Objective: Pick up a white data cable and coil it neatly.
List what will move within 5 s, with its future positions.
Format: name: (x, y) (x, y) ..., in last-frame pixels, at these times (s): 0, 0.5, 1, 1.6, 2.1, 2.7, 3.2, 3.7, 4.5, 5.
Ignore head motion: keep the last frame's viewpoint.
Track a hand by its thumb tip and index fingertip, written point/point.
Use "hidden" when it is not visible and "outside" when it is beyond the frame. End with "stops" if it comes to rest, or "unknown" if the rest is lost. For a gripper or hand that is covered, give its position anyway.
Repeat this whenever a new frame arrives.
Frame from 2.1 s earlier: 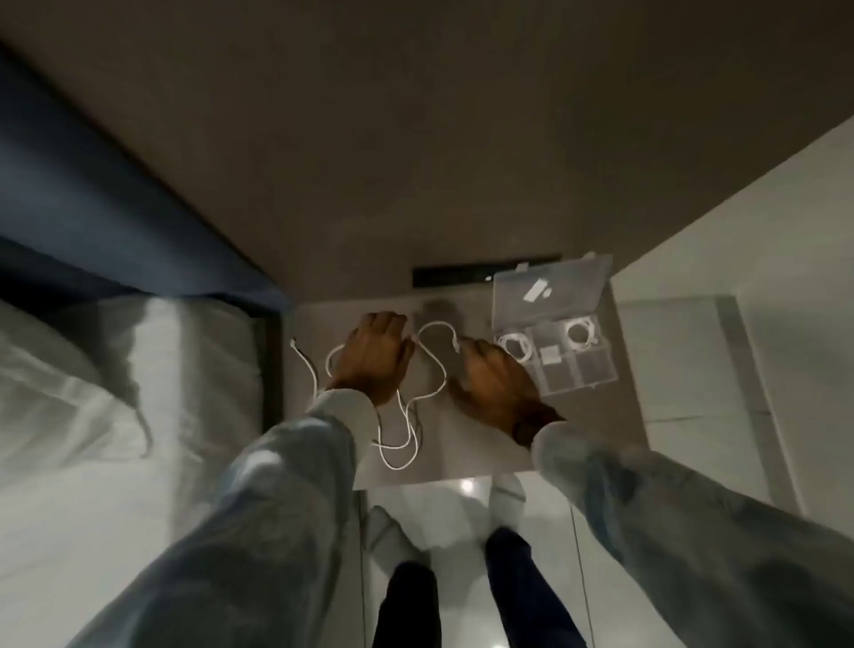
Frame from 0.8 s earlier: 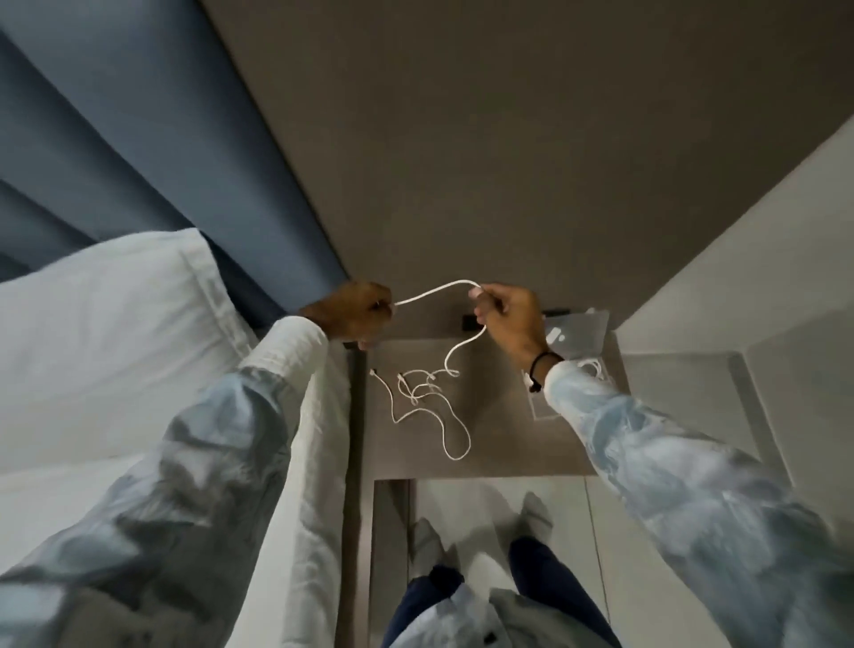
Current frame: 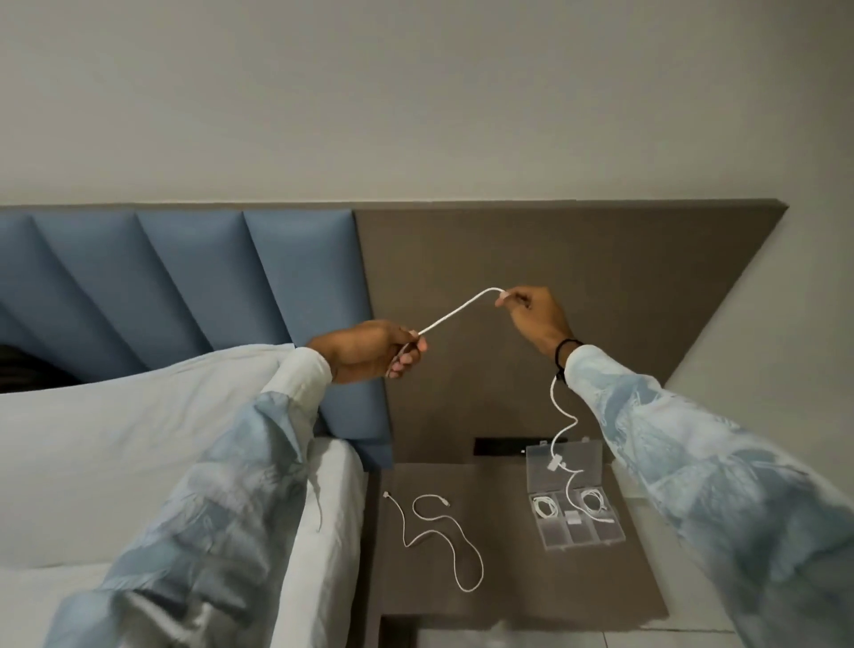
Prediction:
white data cable: (499, 290) (444, 323) (541, 327) (470, 268) (430, 282) (419, 251) (438, 283) (427, 295) (454, 328) (465, 324)
left hand: (415, 338)/(422, 353) (430, 242)/(443, 234) (448, 286)/(464, 299) (435, 296)/(444, 320) (415, 258)/(419, 273) (411, 226)/(430, 229) (433, 265)/(456, 282) (431, 268)/(446, 297) (429, 285)/(428, 310) (458, 324)/(459, 310)
right hand: (503, 296)/(496, 305) (451, 336)/(453, 350) (477, 260)/(487, 264) (458, 274)/(468, 274) (446, 289)/(443, 300) (434, 313)/(434, 321) (465, 273)/(470, 292) (444, 290)/(442, 292) (446, 315)/(449, 314) (470, 308)/(475, 310)

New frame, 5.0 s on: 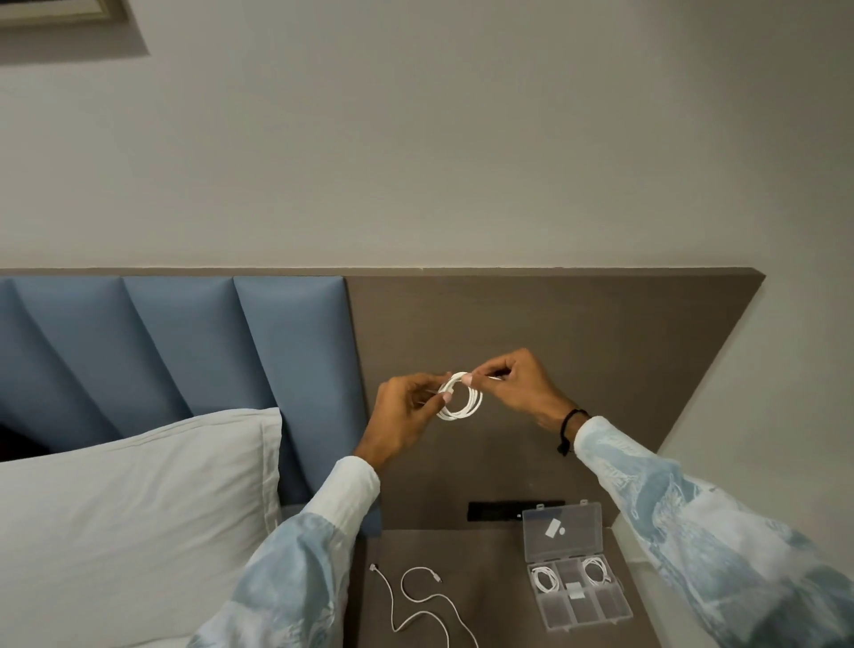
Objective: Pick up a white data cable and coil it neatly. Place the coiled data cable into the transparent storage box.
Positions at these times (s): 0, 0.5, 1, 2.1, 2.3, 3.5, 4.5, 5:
white data cable: (459, 397) (455, 401) (466, 388) (460, 380) (456, 383) (554, 504) (553, 606) (553, 607)
left hand: (451, 394)/(452, 379) (442, 395)/(443, 383) (450, 385)/(452, 370) (449, 381)/(442, 374) (445, 382)/(437, 373) (542, 506)/(536, 503) (546, 607)/(543, 604) (545, 606)/(541, 601)
right hand: (463, 378)/(468, 380) (487, 393)/(484, 386) (482, 382)/(469, 384) (476, 380)/(473, 372) (482, 383)/(474, 382) (563, 508)/(567, 498) (561, 595)/(567, 607) (569, 609)/(569, 606)

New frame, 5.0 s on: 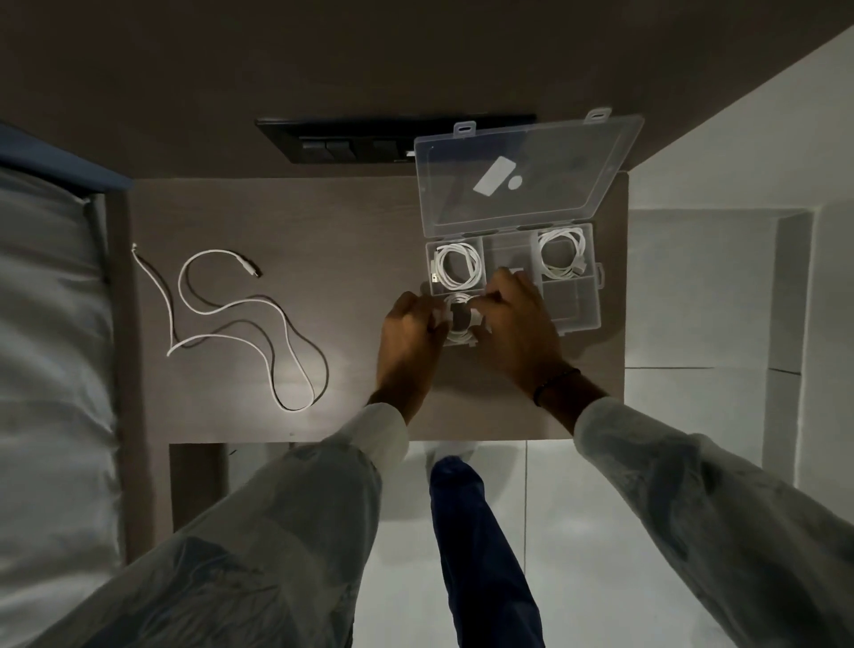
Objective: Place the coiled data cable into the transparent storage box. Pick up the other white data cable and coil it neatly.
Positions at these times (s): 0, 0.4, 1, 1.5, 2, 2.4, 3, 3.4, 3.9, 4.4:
white data cable: (233, 321) (233, 321) (226, 321) (104, 403) hidden hidden hidden hidden hidden hidden
left hand: (443, 321)/(439, 311) (444, 334)/(446, 306) (201, 327)/(206, 287) outside unknown
right hand: (484, 328)/(488, 323) (478, 326)/(477, 296) (227, 314)/(228, 292) (63, 276)/(95, 270) unknown

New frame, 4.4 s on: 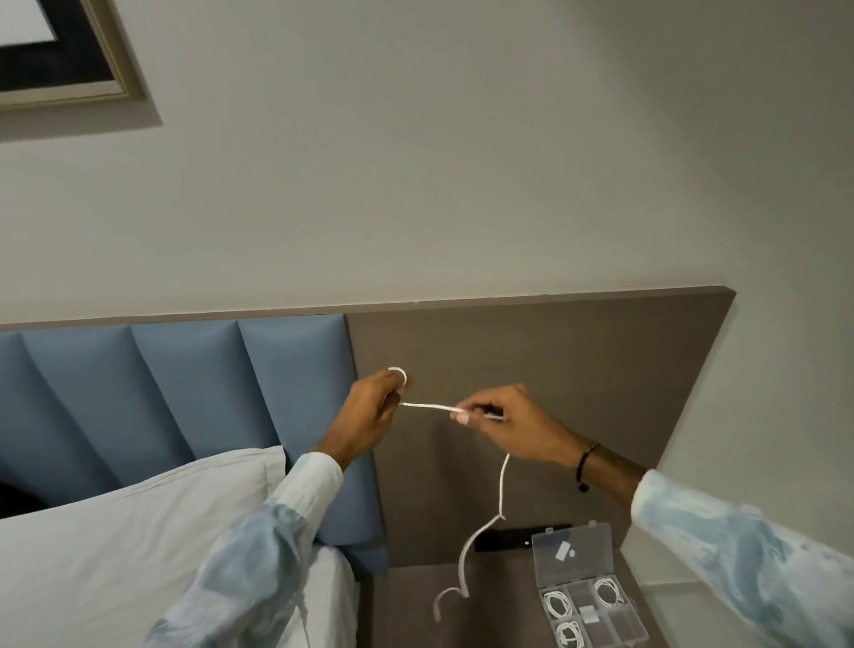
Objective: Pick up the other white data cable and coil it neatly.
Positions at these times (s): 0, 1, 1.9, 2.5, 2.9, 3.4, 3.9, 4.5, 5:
white data cable: (447, 408) (460, 369) (439, 379) (443, 394) (418, 356) (440, 411) (434, 416) (440, 407) (455, 407)
left hand: (392, 390)/(403, 393) (438, 401)/(452, 417) (430, 361)/(456, 376) (439, 380)/(461, 399) (409, 333)/(431, 337) (434, 359)/(441, 417) (407, 359)/(416, 401) (408, 359)/(414, 391) (423, 360)/(434, 391)
right hand: (457, 411)/(454, 415) (462, 367)/(464, 364) (460, 362)/(456, 374) (463, 359)/(466, 356) (444, 413)/(444, 427) (448, 390)/(443, 395) (444, 399)/(442, 410) (474, 385)/(474, 385) (473, 373)/(473, 374)

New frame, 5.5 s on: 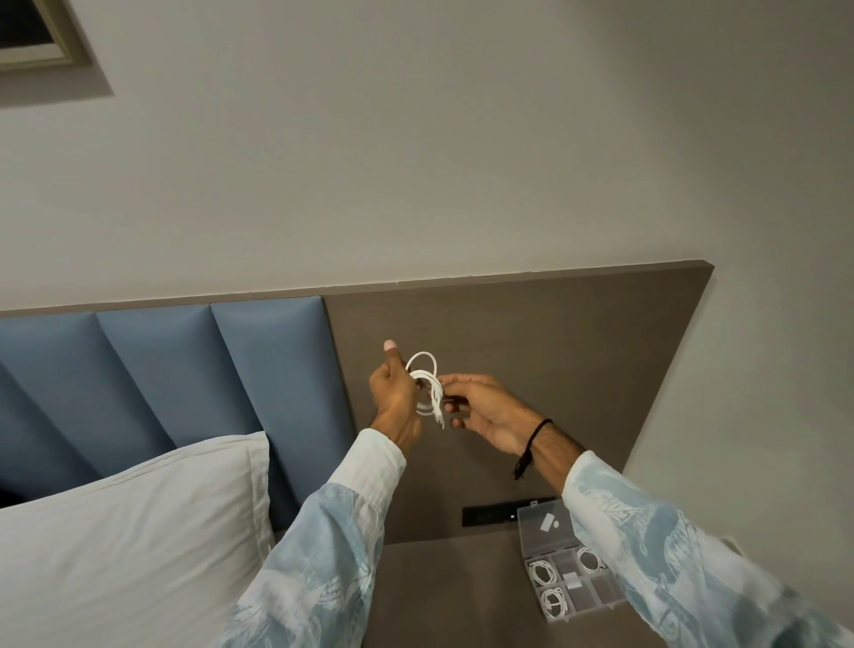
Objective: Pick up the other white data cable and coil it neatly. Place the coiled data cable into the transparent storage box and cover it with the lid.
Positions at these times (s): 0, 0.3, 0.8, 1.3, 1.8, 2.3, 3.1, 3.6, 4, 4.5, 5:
white data cable: (427, 387) (413, 383) (380, 365) (412, 372) (418, 380) (391, 373) (421, 382) (455, 396) (528, 447) (606, 563) (604, 582)
left hand: (390, 343)/(405, 373) (369, 341)/(394, 373) (325, 332)/(350, 355) (365, 347)/(394, 363) (374, 345)/(407, 364) (342, 345)/(369, 362) (379, 353)/(403, 385) (428, 359)/(427, 392) (516, 417)/(509, 436) (602, 559)/(594, 552) (594, 576)/(595, 575)
right hand: (437, 390)/(426, 388) (418, 384)/(411, 389) (430, 432)/(428, 415) (432, 365)/(439, 364) (435, 386)/(410, 383) (421, 404)/(419, 392) (438, 376)/(432, 369) (466, 386)/(465, 386) (533, 449)/(537, 446) (618, 570)/(617, 567) (615, 579)/(618, 587)

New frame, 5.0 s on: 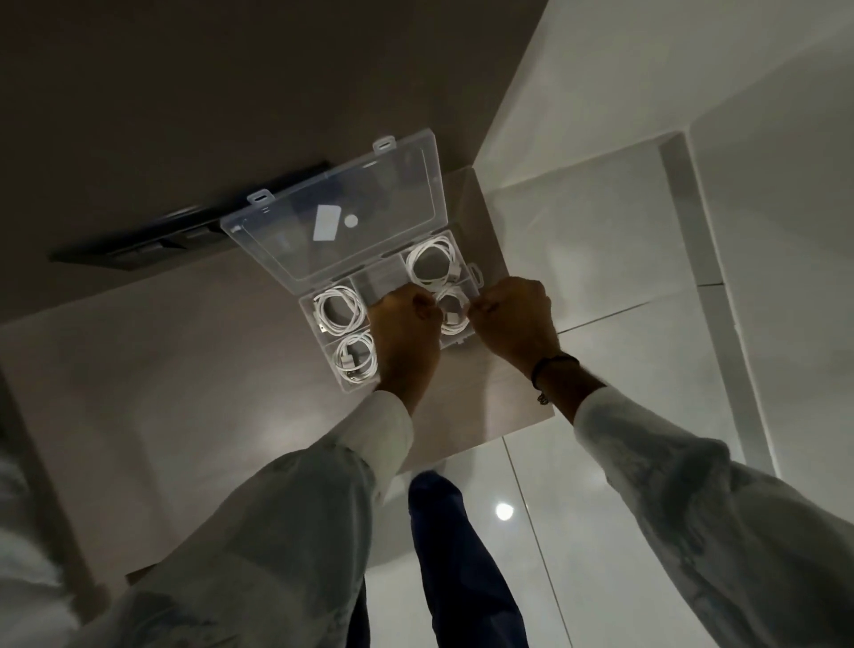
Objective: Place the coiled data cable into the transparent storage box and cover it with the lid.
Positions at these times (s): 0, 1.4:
transparent storage box with hinged lid: (374, 267) (398, 306)
left hand: (432, 308)/(435, 304) (354, 384)/(353, 343)
right hand: (474, 302)/(476, 312) (466, 344)/(461, 327)

